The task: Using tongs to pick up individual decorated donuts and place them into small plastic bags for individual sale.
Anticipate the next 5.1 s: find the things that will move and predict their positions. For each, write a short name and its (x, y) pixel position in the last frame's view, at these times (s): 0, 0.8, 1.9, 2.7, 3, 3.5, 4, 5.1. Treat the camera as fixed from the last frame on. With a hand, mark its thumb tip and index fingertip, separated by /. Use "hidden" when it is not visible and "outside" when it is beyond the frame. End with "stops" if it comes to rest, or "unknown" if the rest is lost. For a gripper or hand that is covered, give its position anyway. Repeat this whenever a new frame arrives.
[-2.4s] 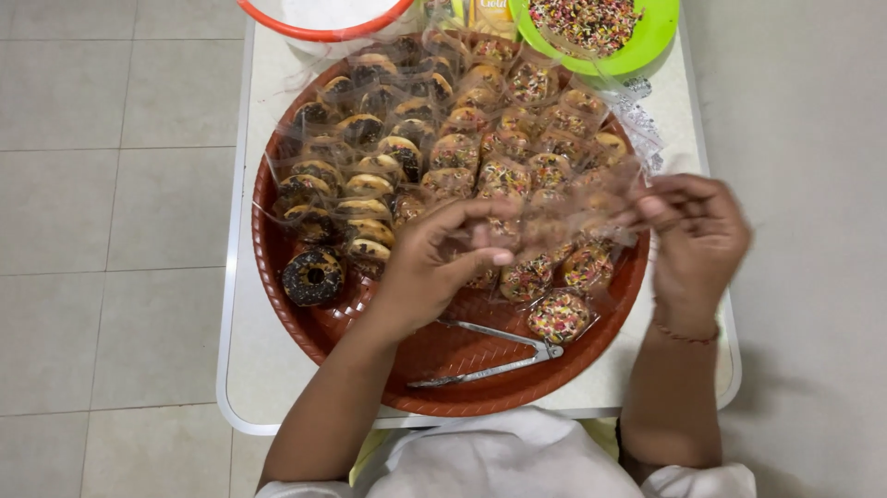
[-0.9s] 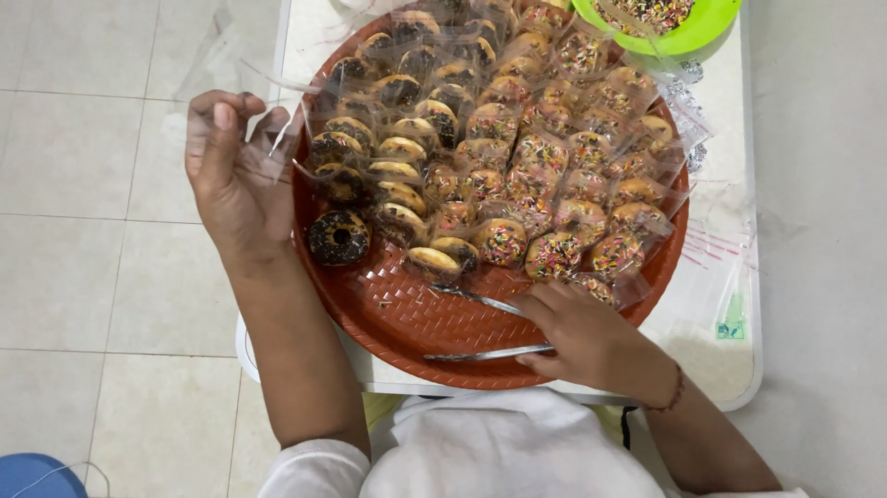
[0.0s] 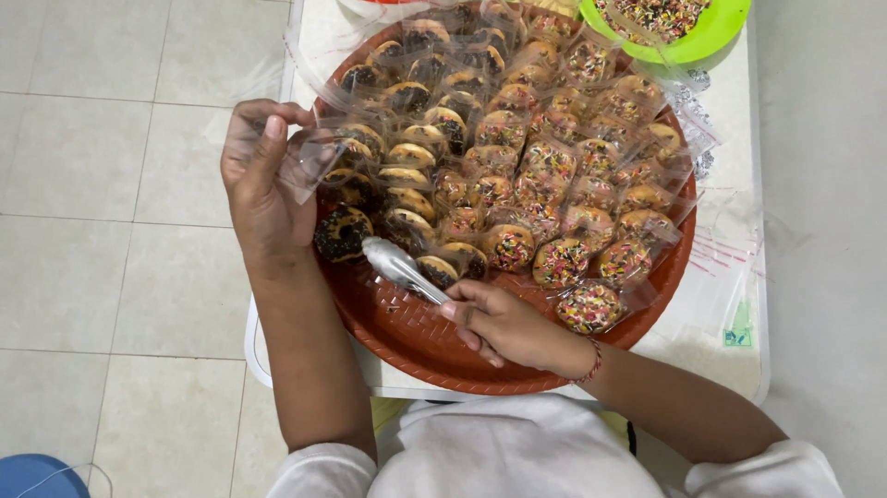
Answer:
metal tongs: (423, 284) (428, 271) (419, 265) (620, 178) (601, 189) (594, 196) (582, 210) (586, 206)
small clear plastic bag: (298, 155) (300, 154) (293, 150) (485, 129) (486, 142) (502, 141) (515, 161) (507, 162)
chocolate-topped donut: (342, 234) (342, 234) (352, 228) (564, 112) (536, 136) (526, 144) (510, 159) (491, 156)
left hand: (271, 117)/(280, 114) (269, 118)/(278, 113) (263, 118)/(272, 111) (479, 115)/(473, 107) (485, 125)/(481, 111) (494, 141)/(491, 118) (498, 178)/(501, 137) (492, 156)/(490, 120)
right hand: (449, 308)/(439, 311) (445, 288)/(439, 295) (441, 292)/(435, 286) (634, 216)/(617, 190) (620, 230)/(610, 201) (609, 231)/(607, 203) (593, 244)/(597, 209) (604, 244)/(608, 214)

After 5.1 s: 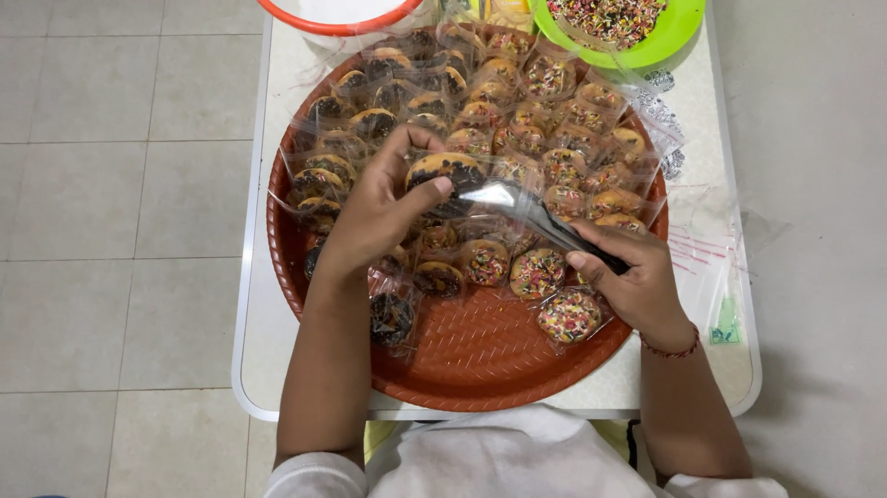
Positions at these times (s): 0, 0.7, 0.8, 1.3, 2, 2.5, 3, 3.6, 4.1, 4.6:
metal tongs: (541, 221) (560, 266) (555, 267) (371, 304) (459, 360) (528, 357) (552, 287) (520, 184) stops
small clear plastic bag: (464, 183) (305, 261) (307, 263) (270, 235) (305, 256) (322, 242) stops
chocolate-topped donut: (445, 180) (298, 263) (300, 265) (265, 235) (301, 257) (322, 244) stops
chocolate-topped donut: (313, 260) (313, 260) (313, 260) (313, 260) (395, 332) (453, 329) stops
bagged chocolate donut: (392, 315) (392, 315) (392, 315) (392, 315) (392, 315) (392, 315) (388, 322) (347, 270) (349, 264) (335, 269)
small clear plastic bag: hidden hidden hidden hidden hidden hidden hidden hidden (668, 288) (728, 255)
left hand: (445, 180)/(442, 145) (287, 282)/(267, 271) (287, 286)/(270, 276) (262, 258)/(243, 255) (283, 283)/(277, 265) (297, 265)/(263, 236) (383, 328)/(373, 275) (333, 295)/(284, 246) (348, 265)/(309, 230) (470, 220)/(459, 176)
right hand: (572, 254)/(573, 224) (590, 290)/(584, 245) (584, 293)/(578, 247) (415, 319)/(393, 290) (512, 385)/(490, 342) (574, 380)/(540, 332) (571, 313)/(581, 258) (534, 228)/(569, 159) (648, 286)/(650, 269) (747, 241)/(741, 234)

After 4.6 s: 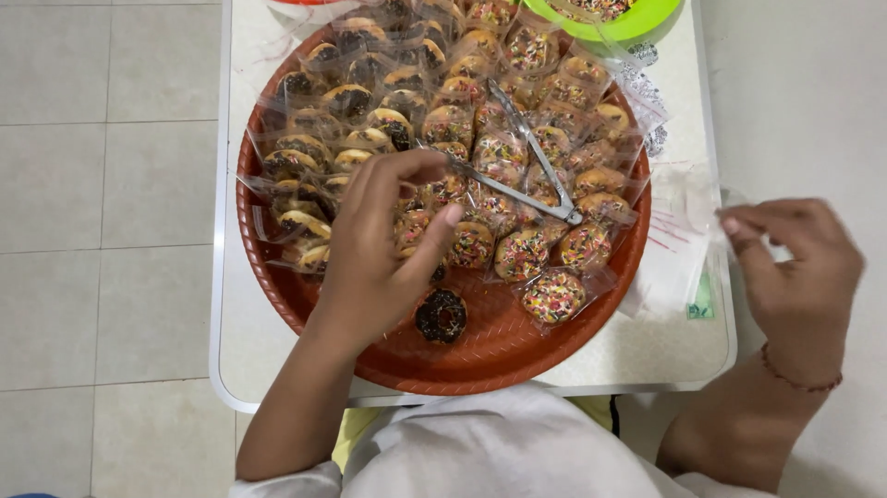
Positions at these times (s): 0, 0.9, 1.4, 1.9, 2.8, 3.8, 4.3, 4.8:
metal tongs: (516, 166) (516, 166) (516, 166) (518, 168) (722, 129) (530, 313) (566, 215) (569, 162)
chocolate-topped donut: (441, 317) (441, 317) (441, 317) (441, 317) (441, 317) (441, 317) (487, 207) (506, 125)
small clear plastic bag: (714, 235) (490, 247) (485, 227) (452, 198) (436, 183) (420, 185) (408, 162) (453, 134)
left hand: (457, 208)/(445, 161) (479, 241)/(483, 230) (472, 209)/(471, 212) (446, 173)/(443, 174) (397, 163)/(395, 171) (392, 164)/(390, 173) (372, 135)/(371, 143) (454, 113)/(427, 127)
right hand: (733, 221)/(728, 214) (527, 227)/(528, 215) (577, 213)/(547, 205) (527, 215)/(554, 163) (684, 198)/(659, 162) (551, 342)/(546, 281) (585, 268)/(594, 191) (572, 202)/(611, 153)

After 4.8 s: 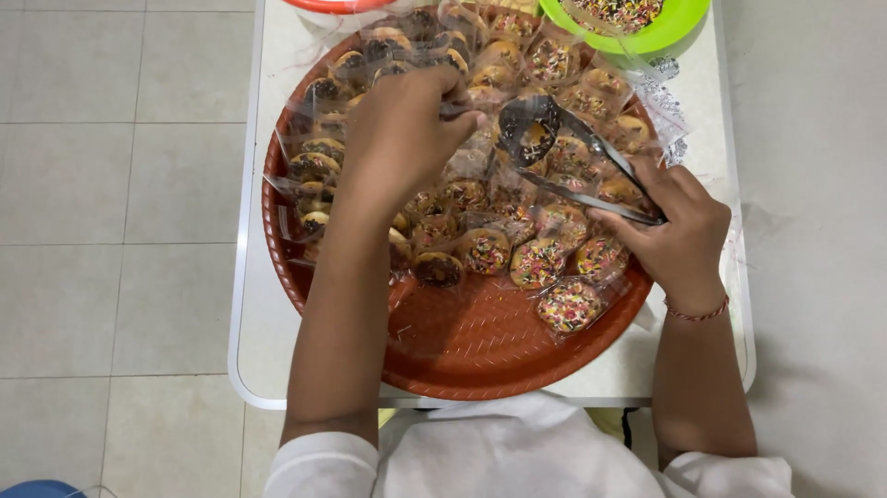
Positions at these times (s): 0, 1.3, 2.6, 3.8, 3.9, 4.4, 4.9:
metal tongs: (589, 169) (583, 170) (590, 181) (561, 201) (566, 199) (565, 175) (562, 180)
chocolate-topped donut: (527, 130) (518, 130) (507, 144) (489, 166) (488, 160) (435, 160) (394, 283)
small clear plastic bag: (475, 138) (485, 141) (510, 147) (504, 173) (505, 171) (447, 157) (396, 286)
left hand: (477, 117)/(450, 131) (483, 124)/(481, 123) (504, 139)/(489, 138) (520, 201)/(518, 143) (518, 192)/(514, 153) (429, 158)/(400, 144) (382, 276)/(359, 274)
right hand: (590, 208)/(631, 161) (579, 211)/(621, 159) (593, 220)/(631, 170) (580, 231)/(612, 190) (585, 229)/(615, 184) (573, 218)/(604, 156) (580, 210)/(605, 165)

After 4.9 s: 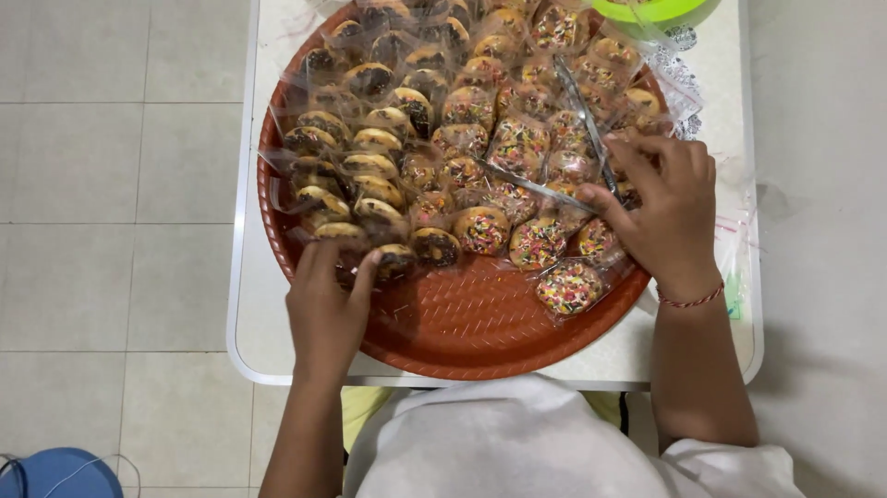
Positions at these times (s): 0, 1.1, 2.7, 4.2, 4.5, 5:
metal tongs: (565, 159) (560, 153) outside stops
small round printed label: hidden hidden hidden (664, 147) (627, 178) (651, 146)
left hand: (375, 255)/(352, 253) (542, 319)/(537, 297) (599, 311)/(597, 299) (570, 284)/(560, 268) (562, 302)/(565, 267) (578, 313)/(583, 264)
right hand: (581, 190)/(609, 142) (609, 192)/(627, 186) outside (685, 130)/(686, 126) (641, 171)/(641, 162) (678, 136)/(667, 116)

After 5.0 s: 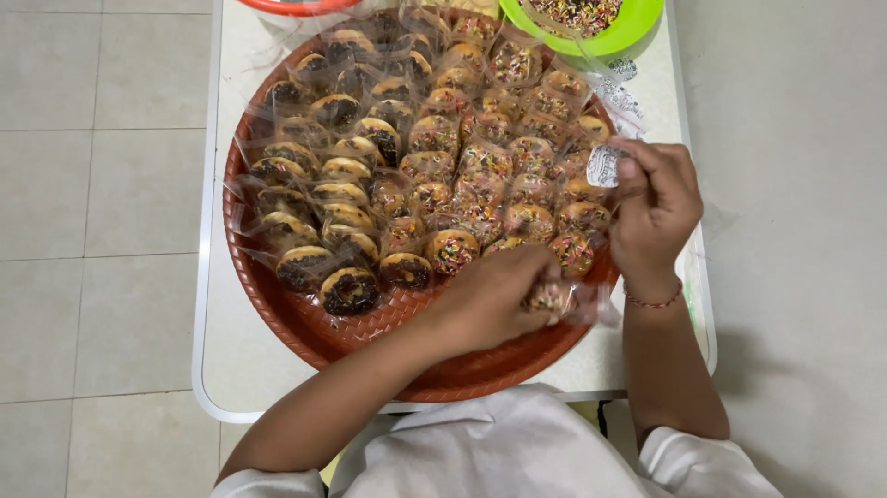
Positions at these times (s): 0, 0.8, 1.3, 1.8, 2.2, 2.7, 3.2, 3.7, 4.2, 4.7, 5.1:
bagged rainbow sprinkle donut: (550, 296) (488, 195) (489, 199) (480, 182) (479, 179) (479, 178) (480, 177) (483, 185) (489, 188) (505, 204) (530, 211)
small round printed label: (603, 166) (552, 186) (536, 199) (519, 188) (517, 187) (512, 186) (513, 180) (503, 190) (495, 200) (515, 214) (530, 226)
left hand: (548, 324)/(550, 277) (497, 201)/(486, 114) (505, 213)/(499, 123) (498, 193)/(483, 110) (495, 184)/(479, 105) (496, 186)/(478, 110) (501, 184)/(479, 104) (500, 195)/(480, 113) (503, 198)/(489, 116) (504, 223)/(517, 157) (520, 192)/(514, 169)
right hand: (626, 157)/(615, 139) (570, 179)/(584, 170) (553, 193)/(563, 181) (584, 191)/(555, 173) (582, 206)/(555, 174) (573, 210)/(547, 175) (568, 204)/(544, 173) (559, 218)/(530, 180) (545, 234)/(521, 191) (530, 226)/(545, 178) (561, 193)/(571, 190)

